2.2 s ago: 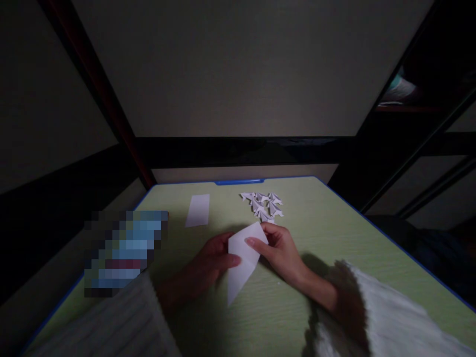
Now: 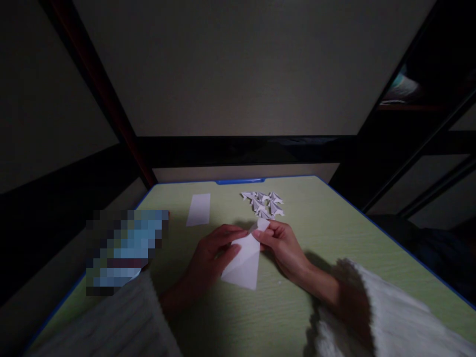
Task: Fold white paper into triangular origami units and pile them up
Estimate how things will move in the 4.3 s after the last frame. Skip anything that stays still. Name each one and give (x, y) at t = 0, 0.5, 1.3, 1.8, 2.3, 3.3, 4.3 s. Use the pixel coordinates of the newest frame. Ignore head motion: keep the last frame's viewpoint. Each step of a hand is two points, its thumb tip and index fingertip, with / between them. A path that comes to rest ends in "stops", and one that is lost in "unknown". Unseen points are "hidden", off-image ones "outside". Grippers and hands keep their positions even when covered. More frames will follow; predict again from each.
white folded paper strip: (245, 258) (240, 261) (244, 270) (241, 264) (238, 260) (240, 267) (238, 269)
left hand: (240, 246)/(249, 235) (240, 244)/(239, 235) (238, 238)/(242, 250) (241, 245)/(245, 237) (234, 244)/(242, 243) (244, 248)/(245, 254) (241, 244)/(240, 261)
right hand: (252, 233)/(257, 237) (247, 242)/(249, 238) (239, 250)/(253, 246) (245, 242)/(247, 236) (254, 244)/(251, 235) (245, 240)/(247, 247) (244, 244)/(248, 253)

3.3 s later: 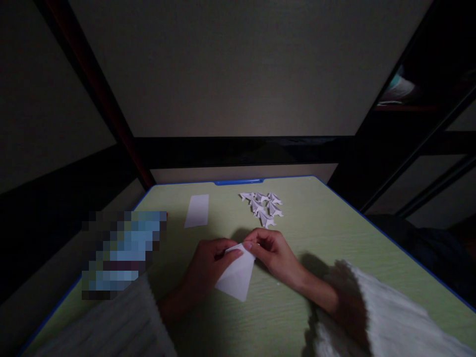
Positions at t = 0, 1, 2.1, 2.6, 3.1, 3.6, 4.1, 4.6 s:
white folded paper strip: (237, 271) (235, 272) (231, 276) (230, 281) (227, 275) (228, 281) (231, 275) (239, 285)
left hand: (242, 251)/(243, 257) (239, 247)/(238, 264) (239, 250)/(232, 263) (237, 257)/(233, 264) (235, 255)/(230, 259) (242, 253)/(232, 266) (241, 249)/(231, 258) (241, 249)/(230, 265)
right hand: (243, 244)/(245, 250) (242, 247)/(246, 256) (248, 247)/(252, 255) (238, 258)/(247, 264) (241, 251)/(249, 267) (243, 250)/(251, 272) (240, 252)/(247, 263) (236, 265)/(248, 268)

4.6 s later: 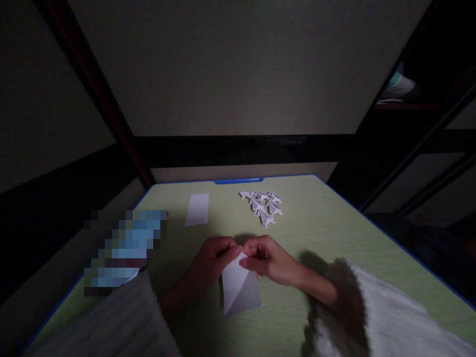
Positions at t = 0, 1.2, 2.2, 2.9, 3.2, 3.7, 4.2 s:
white folded paper strip: (239, 283) (236, 260) (243, 273) (238, 276) (238, 271) (248, 267) (245, 246)
left hand: (241, 247)/(230, 263) (236, 247)/(240, 240) (241, 250)/(231, 264) (238, 247)/(226, 265) (237, 245)/(222, 265) (240, 256)/(229, 270) (235, 241)/(234, 252)
right hand: (237, 263)/(248, 266) (243, 241)/(249, 252) (240, 245)/(254, 257) (239, 249)/(251, 263) (240, 245)/(251, 260) (243, 245)/(248, 248) (244, 242)/(249, 238)

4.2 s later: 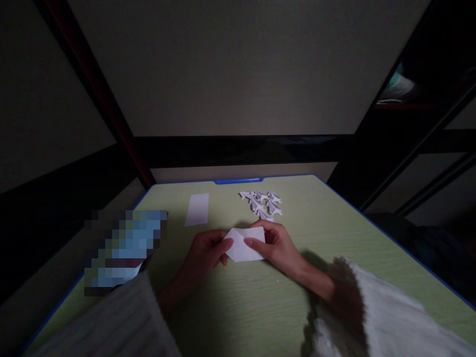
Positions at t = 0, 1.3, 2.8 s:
left hand: (234, 240)/(233, 251) (237, 246)/(239, 242) (236, 241)/(238, 244)
right hand: (244, 241)/(249, 237) (243, 252)/(244, 241) (247, 241)/(246, 232)

